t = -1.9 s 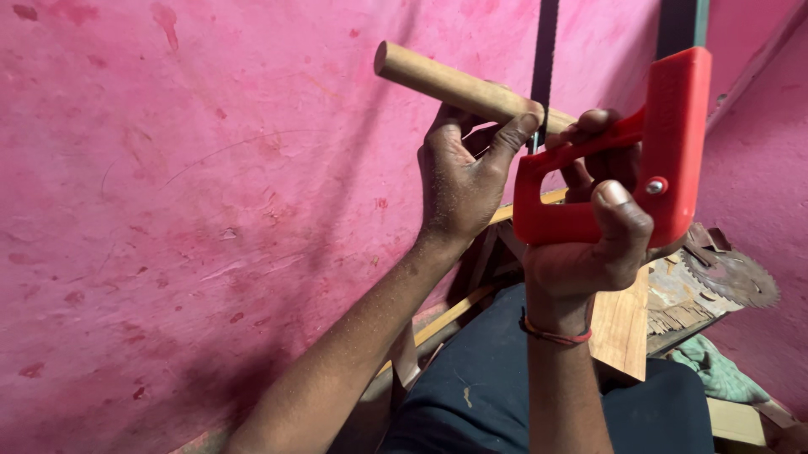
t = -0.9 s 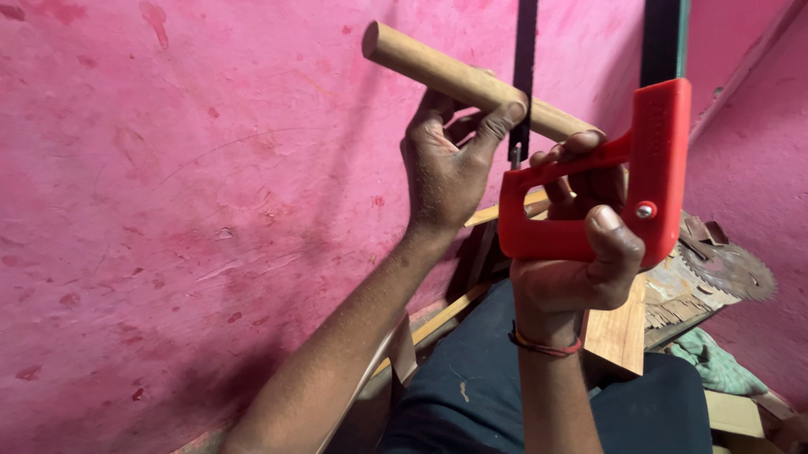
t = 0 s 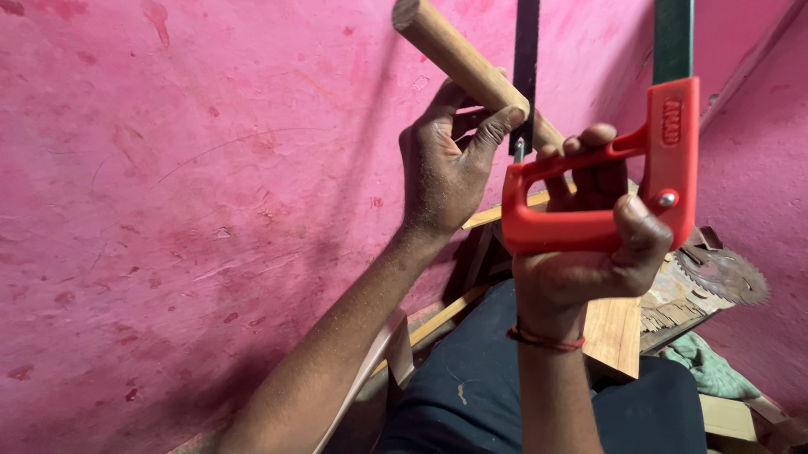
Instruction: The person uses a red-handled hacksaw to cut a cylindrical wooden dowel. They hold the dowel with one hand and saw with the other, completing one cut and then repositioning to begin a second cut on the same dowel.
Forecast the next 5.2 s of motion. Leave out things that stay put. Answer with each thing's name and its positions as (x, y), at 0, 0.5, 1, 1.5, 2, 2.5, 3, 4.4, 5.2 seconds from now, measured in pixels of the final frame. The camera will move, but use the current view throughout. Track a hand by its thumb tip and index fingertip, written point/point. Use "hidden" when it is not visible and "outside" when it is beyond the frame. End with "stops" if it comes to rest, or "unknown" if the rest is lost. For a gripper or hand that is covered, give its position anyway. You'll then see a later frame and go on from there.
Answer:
red-handled hacksaw: (672, 136) (678, 125) (679, 134) (668, 148) (665, 137) (675, 126) (652, 137) (637, 158) (664, 136)
cylindrical wooden dowel: (500, 96) (504, 94) (505, 98) (502, 96) (496, 97) (503, 96) (486, 86) (459, 66) (485, 81)
left hand: (520, 111)/(507, 89) (520, 113)/(507, 88) (522, 116)/(507, 88) (518, 108)/(507, 90) (516, 110)/(507, 94) (519, 113)/(505, 94) (501, 98)/(489, 84) (481, 80)/(467, 69) (509, 95)/(496, 83)
right hand: (634, 201)/(648, 125) (637, 196)/(645, 123) (637, 202)/(649, 120) (629, 212)/(646, 127) (624, 206)/(639, 125) (630, 201)/(641, 116) (606, 214)/(620, 126) (599, 236)/(587, 154) (627, 203)/(642, 120)

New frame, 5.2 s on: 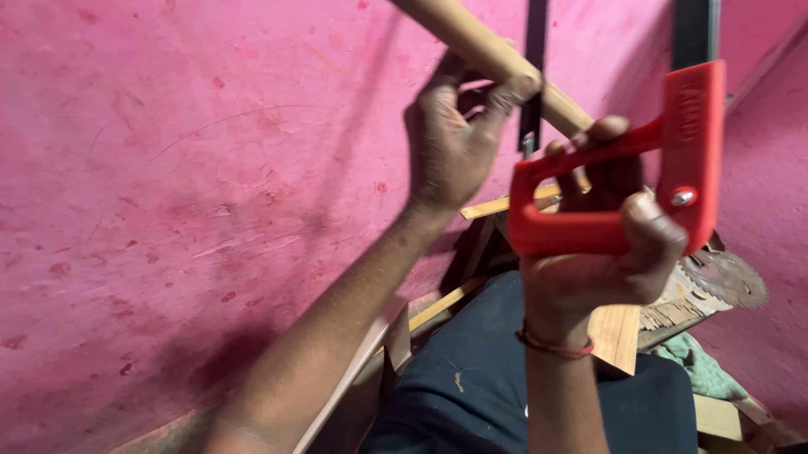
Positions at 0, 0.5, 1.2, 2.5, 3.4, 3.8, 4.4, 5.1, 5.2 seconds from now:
red-handled hacksaw: (689, 129) (662, 119) (621, 143) (663, 110) (651, 144) (679, 102) (637, 148) (645, 159) (638, 155)
cylindrical wooden dowel: (504, 63) (481, 56) (435, 21) (477, 40) (467, 40) (489, 56) (455, 37) (468, 47) (459, 46)
left hand: (528, 79)/(514, 66) (503, 69)/(489, 59) (450, 34)/(441, 20) (496, 50)/(482, 41) (488, 56)/(473, 44) (512, 72)/(499, 55) (475, 48)/(461, 40) (490, 62)/(476, 49) (482, 60)/(469, 50)
right hand: (646, 196)/(667, 111) (620, 189)/(631, 105) (588, 227)/(582, 139) (614, 192)/(624, 103) (609, 227)/(605, 135) (632, 180)/(646, 96) (596, 233)/(597, 142) (602, 235)/(616, 140) (598, 233)/(608, 144)

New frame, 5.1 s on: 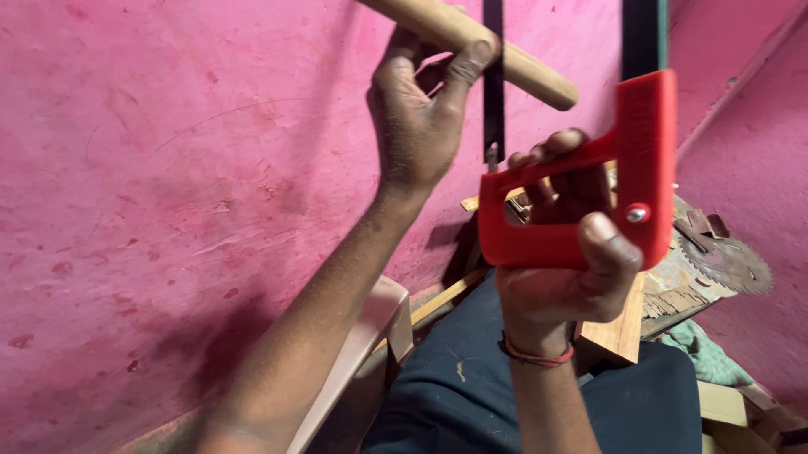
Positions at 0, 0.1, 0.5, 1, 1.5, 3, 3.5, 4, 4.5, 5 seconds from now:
red-handled hacksaw: (644, 144) (636, 139) (704, 88) (664, 135) (691, 120) (676, 44) (646, 51) (639, 83) (631, 35) (621, 101)
cylindrical wooden dowel: (462, 34) (453, 33) (516, 68) (488, 51) (506, 57) (497, 43) (475, 34) (473, 26) (467, 38) (464, 38)
left hand: (484, 49)/(471, 36) (477, 47)/(463, 37) (535, 89)/(523, 74) (509, 69)/(494, 53) (527, 73)/(513, 53) (506, 54)/(495, 51) (480, 40)/(474, 30) (475, 36)/(468, 24) (481, 41)/(468, 17) (475, 41)/(466, 25)
right hand: (600, 222)/(614, 126) (596, 221)/(606, 129) (655, 171)/(666, 89) (618, 211)/(627, 122) (638, 200)/(650, 110) (615, 143)/(614, 60) (582, 156)/(588, 65) (573, 189)/(587, 88) (573, 137)/(582, 51) (560, 196)/(599, 95)

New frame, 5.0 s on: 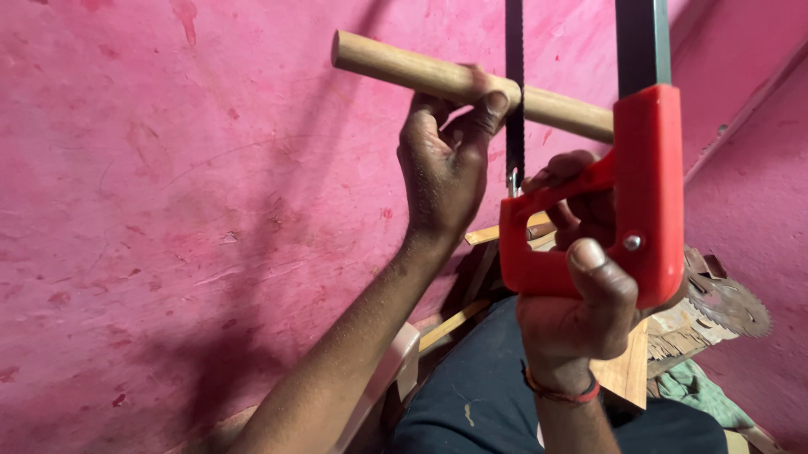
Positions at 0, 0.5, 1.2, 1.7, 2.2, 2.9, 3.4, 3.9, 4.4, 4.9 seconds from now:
red-handled hacksaw: (646, 164) (669, 124) (695, 119) (659, 175) (693, 155) (680, 178) (679, 182) (664, 210) (674, 169) (661, 183)
cylindrical wooden dowel: (485, 91) (498, 99) (524, 118) (505, 111) (520, 116) (524, 134) (523, 137) (516, 132) (518, 132) (511, 131)
left hand: (497, 95)/(486, 78) (516, 106)/(499, 83) (540, 122)/(521, 106) (519, 112)/(507, 101) (542, 122)/(526, 107) (543, 141)/(531, 132) (545, 142)/(536, 135) (533, 136)/(524, 130) (539, 142)/(529, 136) (529, 136)/(516, 134)
right hand: (586, 252)/(621, 154) (607, 217)/(619, 129) (635, 206)/(650, 119) (603, 254)/(630, 161) (626, 240)/(640, 152) (626, 253)/(641, 172) (622, 257)/(646, 175) (611, 282)/(634, 196) (622, 242)/(633, 166) (617, 251)/(626, 179)

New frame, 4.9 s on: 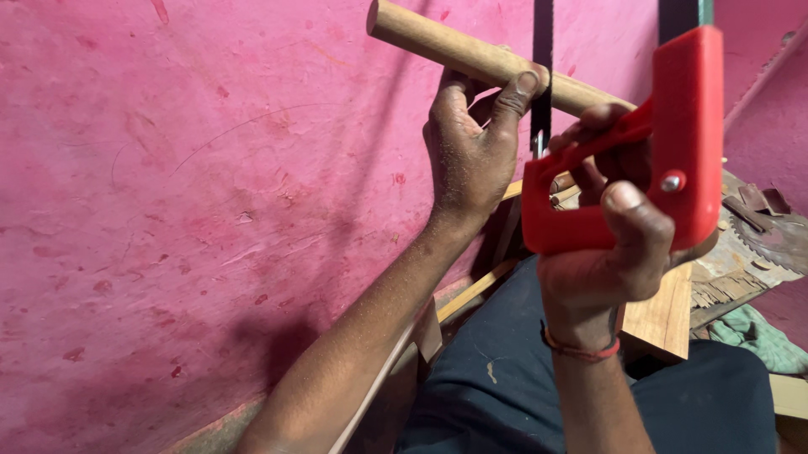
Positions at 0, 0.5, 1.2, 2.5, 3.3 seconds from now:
red-handled hacksaw: (684, 107) (692, 106) (728, 85) (725, 96) (695, 98)
cylindrical wooden dowel: (511, 71) (510, 59) (533, 67) (521, 54) hidden
left hand: (531, 73)/(519, 74) (535, 66)/(518, 59) (555, 77)/(538, 71) (545, 60)/(530, 47) (500, 56)/(498, 84)
right hand: (632, 192)/(643, 108) (626, 203)/(636, 113) (655, 179)/(669, 91) (656, 193)/(647, 105) (631, 177)/(625, 127)

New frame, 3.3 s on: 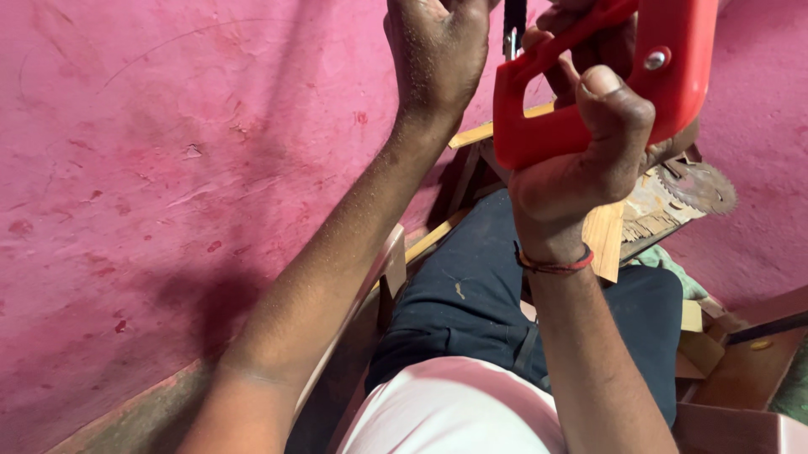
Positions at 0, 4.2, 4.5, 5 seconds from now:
red-handled hacksaw: (669, 13) (664, 102) (668, 88) (697, 122)
cylindrical wooden dowel: hidden hidden (547, 98) (585, 114)
right hand: (603, 95)/(604, 43) (622, 138)/(621, 106) (636, 136)/(640, 90) (669, 157)/(674, 123)

